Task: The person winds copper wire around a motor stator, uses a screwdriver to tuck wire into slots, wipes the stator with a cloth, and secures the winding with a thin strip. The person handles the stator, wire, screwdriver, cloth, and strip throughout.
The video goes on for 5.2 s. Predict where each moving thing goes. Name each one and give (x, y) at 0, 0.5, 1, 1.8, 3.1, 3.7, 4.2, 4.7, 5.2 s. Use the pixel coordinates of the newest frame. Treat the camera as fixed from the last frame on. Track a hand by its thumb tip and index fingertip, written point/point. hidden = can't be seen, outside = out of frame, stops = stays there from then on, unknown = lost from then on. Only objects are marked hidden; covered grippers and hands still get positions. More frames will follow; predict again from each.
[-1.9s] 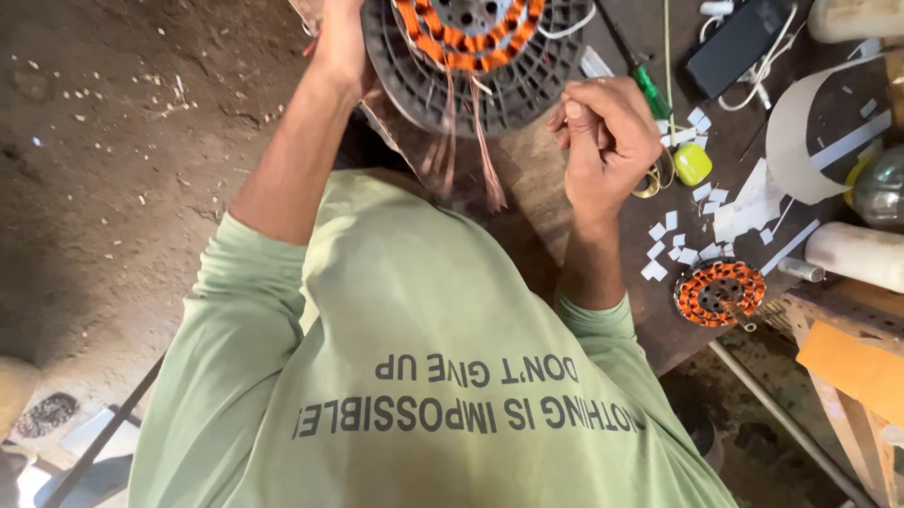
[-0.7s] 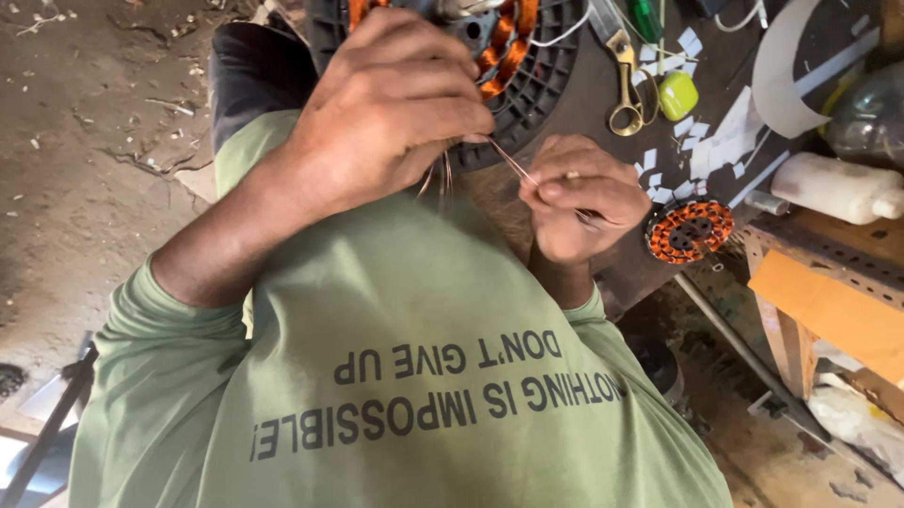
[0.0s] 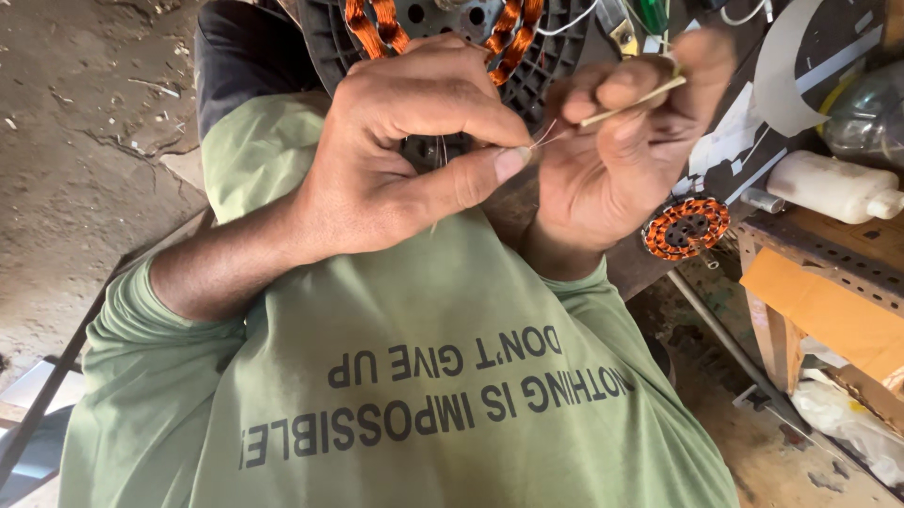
thin cream insulating sleeve: (633, 103) (594, 140) (600, 145) (605, 148) (603, 181) (585, 138) (573, 104) (568, 93) (597, 83)
thin copper lead wire: (544, 138) (534, 157) (542, 161) (550, 162) (555, 177) (533, 135) (520, 105) (511, 92) (538, 91)
left hand: (518, 164)/(523, 147) (501, 169)/(508, 148) (502, 175)/(504, 159) (517, 183)/(512, 158) (540, 199)/(536, 182) (544, 179)/(528, 117) (512, 127)/(502, 103) (494, 105)/(489, 87) (508, 121)/(512, 94)
right hand: (628, 130)/(688, 60) (595, 149)/(638, 103) (598, 155)/(644, 114) (604, 155)/(652, 114) (591, 190)/(663, 141) (579, 148)/(639, 102) (563, 109)/(632, 53) (552, 98)/(678, 21) (587, 86)/(713, 8)

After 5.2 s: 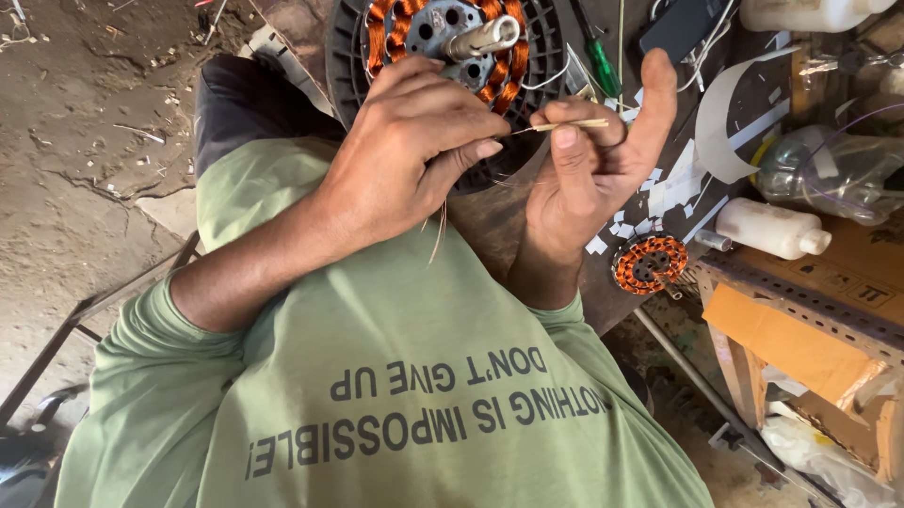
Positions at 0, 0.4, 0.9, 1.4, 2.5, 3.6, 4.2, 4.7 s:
thin cream insulating sleeve: (569, 124) (566, 153) (555, 145) (526, 136) (499, 76) (693, 128) (603, 171) (565, 171)
thin copper lead wire: (520, 131) (525, 154) (513, 144) (493, 132) (471, 119) (513, 190) (525, 170) (520, 179)
left hand: (499, 155)/(501, 132) (521, 164)/(519, 151) (508, 154)/(503, 136) (482, 141)/(483, 124) (426, 112)/(429, 87) (448, 117)/(460, 115) (503, 174)/(494, 164) (502, 182)/(507, 163)
right hand: (562, 126)/(656, 67) (563, 159)/(655, 86) (547, 149)/(643, 84) (517, 133)/(611, 81) (489, 66)/outside (695, 136)/(753, 102) (602, 174)/(634, 156) (574, 178)/(601, 152)

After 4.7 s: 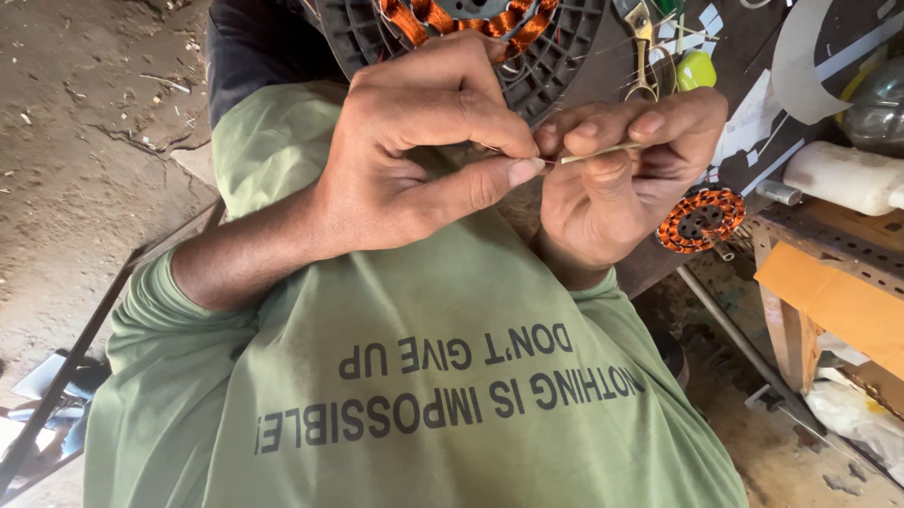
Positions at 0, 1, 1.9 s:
thin cream insulating sleeve: (602, 152) (596, 155) (557, 138)
thin copper lead wire: (545, 161) (552, 153) (513, 125)
left hand: (521, 171)/(527, 149) (538, 179)/(528, 154) (515, 152)/(506, 120)
right hand: (612, 164)/(650, 128) (609, 173)/(648, 141) (543, 146)/(566, 129)

